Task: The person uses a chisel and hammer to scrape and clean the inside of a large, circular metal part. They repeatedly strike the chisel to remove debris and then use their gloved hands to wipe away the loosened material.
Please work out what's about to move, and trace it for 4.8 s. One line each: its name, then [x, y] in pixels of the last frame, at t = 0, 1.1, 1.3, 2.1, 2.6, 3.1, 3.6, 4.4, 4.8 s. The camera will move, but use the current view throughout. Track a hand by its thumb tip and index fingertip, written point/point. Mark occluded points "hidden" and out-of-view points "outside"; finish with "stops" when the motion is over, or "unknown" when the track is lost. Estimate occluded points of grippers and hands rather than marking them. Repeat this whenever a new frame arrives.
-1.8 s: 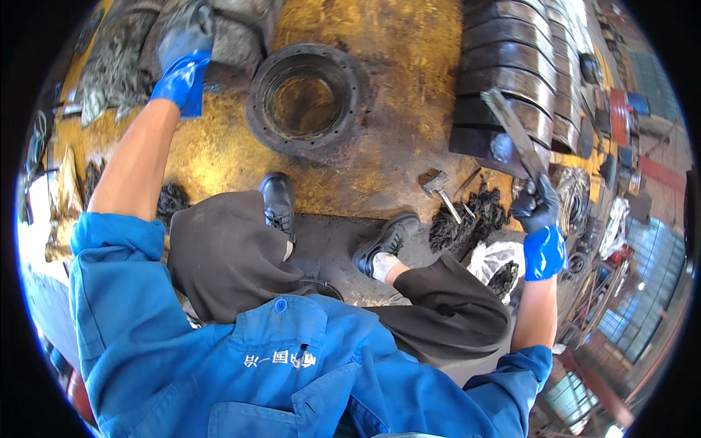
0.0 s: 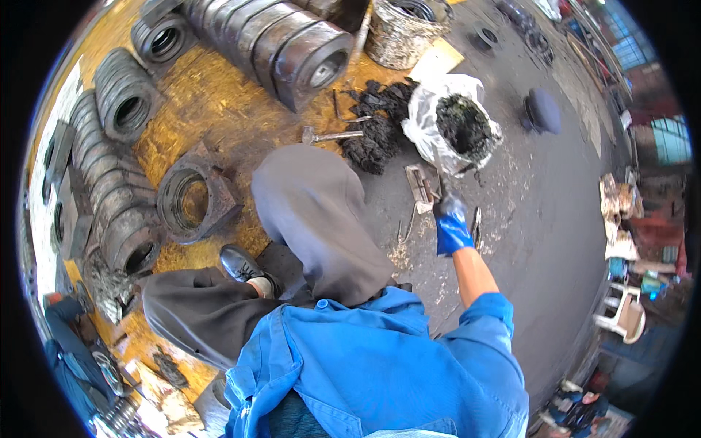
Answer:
flat metal scraper blade: [440, 180] [187, 136] [187, 202] [196, 213] [191, 216] stops
left hand: [230, 324]/[227, 324] [63, 288]/[52, 289] [56, 240]/[59, 227] unknown
right hand: [437, 200]/[443, 182] [197, 130]/[191, 128] [214, 201]/[214, 195] [201, 215]/[203, 223] [205, 221]/[212, 222] [202, 212]/[204, 224] [197, 214]/[201, 226] [200, 214]/[205, 228] [193, 218]/[197, 230]

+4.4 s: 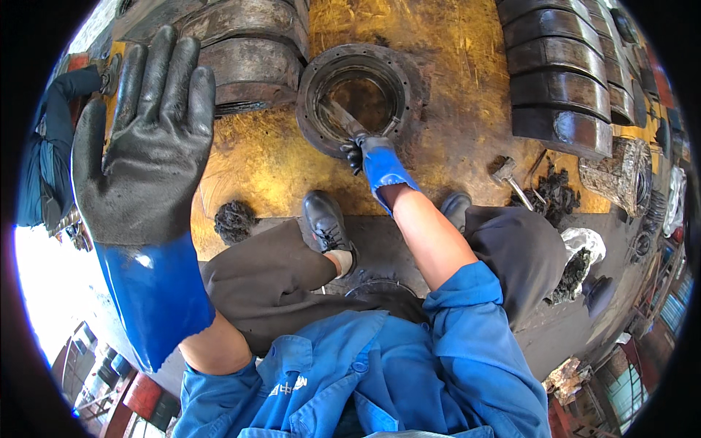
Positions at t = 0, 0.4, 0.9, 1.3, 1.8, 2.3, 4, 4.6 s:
flat metal scraper blade: [345, 119] [340, 117] [341, 115] [346, 121] [362, 126] [359, 125] [343, 109] [340, 104]
left hand: [96, 106]/[144, 45] [139, 59]/[187, 24] [158, 50]/[198, 30] [159, 48]/[206, 26] [126, 84]/[172, 52] [131, 103]/[167, 75] [189, 65]/[238, 42] [208, 46]/[254, 34]
right hand: [352, 123]/[346, 144] [344, 122]/[337, 138] [340, 128]/[332, 137] [349, 127]/[345, 141] [371, 124]/[378, 140] [374, 129]/[377, 147] [350, 113]/[341, 128] [347, 111]/[335, 123]

